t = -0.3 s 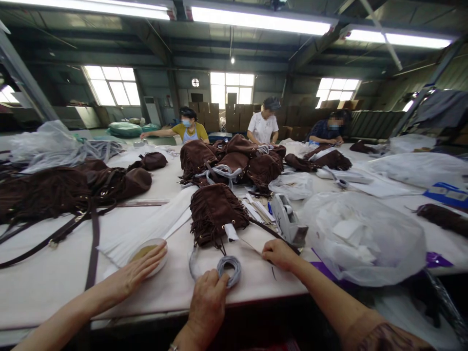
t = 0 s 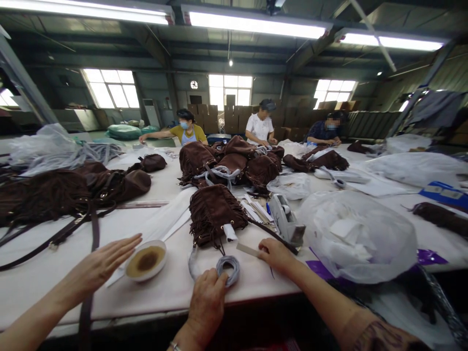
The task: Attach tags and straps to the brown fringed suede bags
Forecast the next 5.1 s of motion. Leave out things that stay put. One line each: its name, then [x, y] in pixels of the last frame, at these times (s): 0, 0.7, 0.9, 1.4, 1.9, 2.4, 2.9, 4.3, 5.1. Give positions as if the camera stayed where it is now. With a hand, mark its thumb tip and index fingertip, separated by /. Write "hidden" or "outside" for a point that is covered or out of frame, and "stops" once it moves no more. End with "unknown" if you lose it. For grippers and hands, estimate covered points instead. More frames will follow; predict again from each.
coiled strap in grey plastic wrap: [228, 270] [202, 260] [199, 263] [196, 266] [196, 264] [220, 280] stops
long tan cardboard strip: [250, 251] [224, 267] [221, 263] [214, 267] [244, 260] [244, 258] [253, 268] [248, 266] [250, 265]
left hand: [220, 282]/[228, 277] [198, 264]/[204, 271] [194, 267]/[201, 274] [190, 271]/[200, 276] [194, 272]/[199, 276] [212, 298]/[220, 294] stops
right hand: [260, 253]/[260, 253] [235, 268]/[237, 272] [231, 264]/[232, 269] [223, 266]/[222, 273] [253, 261]/[254, 268] [250, 258]/[237, 257] [251, 260]/[254, 260] [252, 265]/[253, 269] [253, 268]/[249, 267]

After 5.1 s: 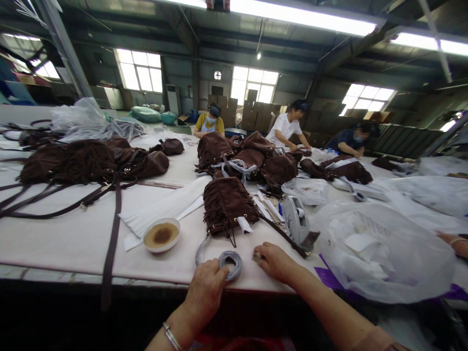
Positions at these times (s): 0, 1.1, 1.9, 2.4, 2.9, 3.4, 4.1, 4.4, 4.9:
short tan cardboard strip: hidden hidden hidden hidden hidden hidden [273, 242] [274, 222] [255, 257]
right hand: [260, 261]/[256, 259] [260, 262]/[257, 262] [283, 269]/[279, 275] [267, 273]/[269, 273] [271, 272]/[268, 274] [270, 271]/[266, 273] [274, 241]/[270, 243] [278, 240]/[274, 242] [273, 261]/[266, 254]

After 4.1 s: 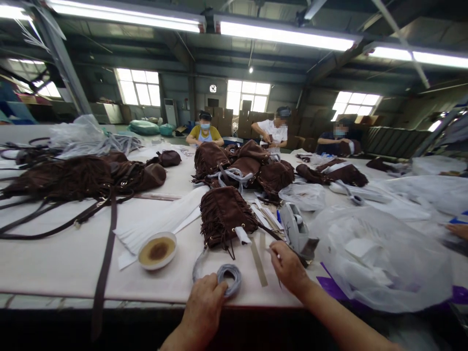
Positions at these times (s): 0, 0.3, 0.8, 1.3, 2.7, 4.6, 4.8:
coiled strap in grey plastic wrap: [229, 280] [229, 279] [228, 280] [230, 280] [222, 265] [220, 291] [221, 292]
short tan cardboard strip: [272, 253] [271, 232] [255, 269] [254, 270] [230, 267] [223, 278] [226, 275]
left hand: [217, 294]/[227, 290] [218, 294]/[227, 291] [218, 295]/[228, 291] [219, 293]/[228, 291] [219, 273]/[222, 281] [225, 297]/[224, 306] [228, 297]/[223, 304]
right hand: [273, 251]/[270, 254] [275, 250]/[272, 252] [273, 272]/[266, 265] [267, 270]/[264, 266] [227, 271]/[226, 278] [226, 286]/[221, 291] [226, 284]/[224, 283]

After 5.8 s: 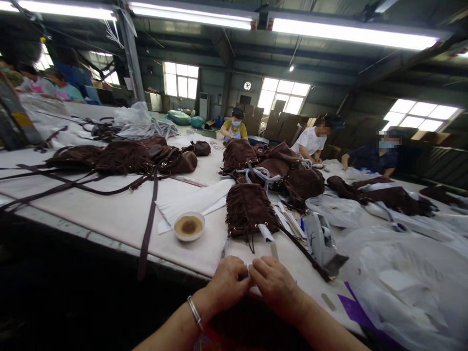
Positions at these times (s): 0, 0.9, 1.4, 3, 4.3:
coiled strap in grey plastic wrap: [246, 274] [250, 273] [249, 268] [254, 263] [246, 259]
left hand: [254, 277]/[244, 287] [256, 282]/[251, 284] [253, 272]/[249, 282] [262, 272]/[258, 271] [246, 272]/[253, 274]
right hand: [249, 280]/[251, 280] [254, 274]/[258, 278] [259, 280]/[252, 268] [343, 260]/[336, 265] [250, 264]/[256, 279]

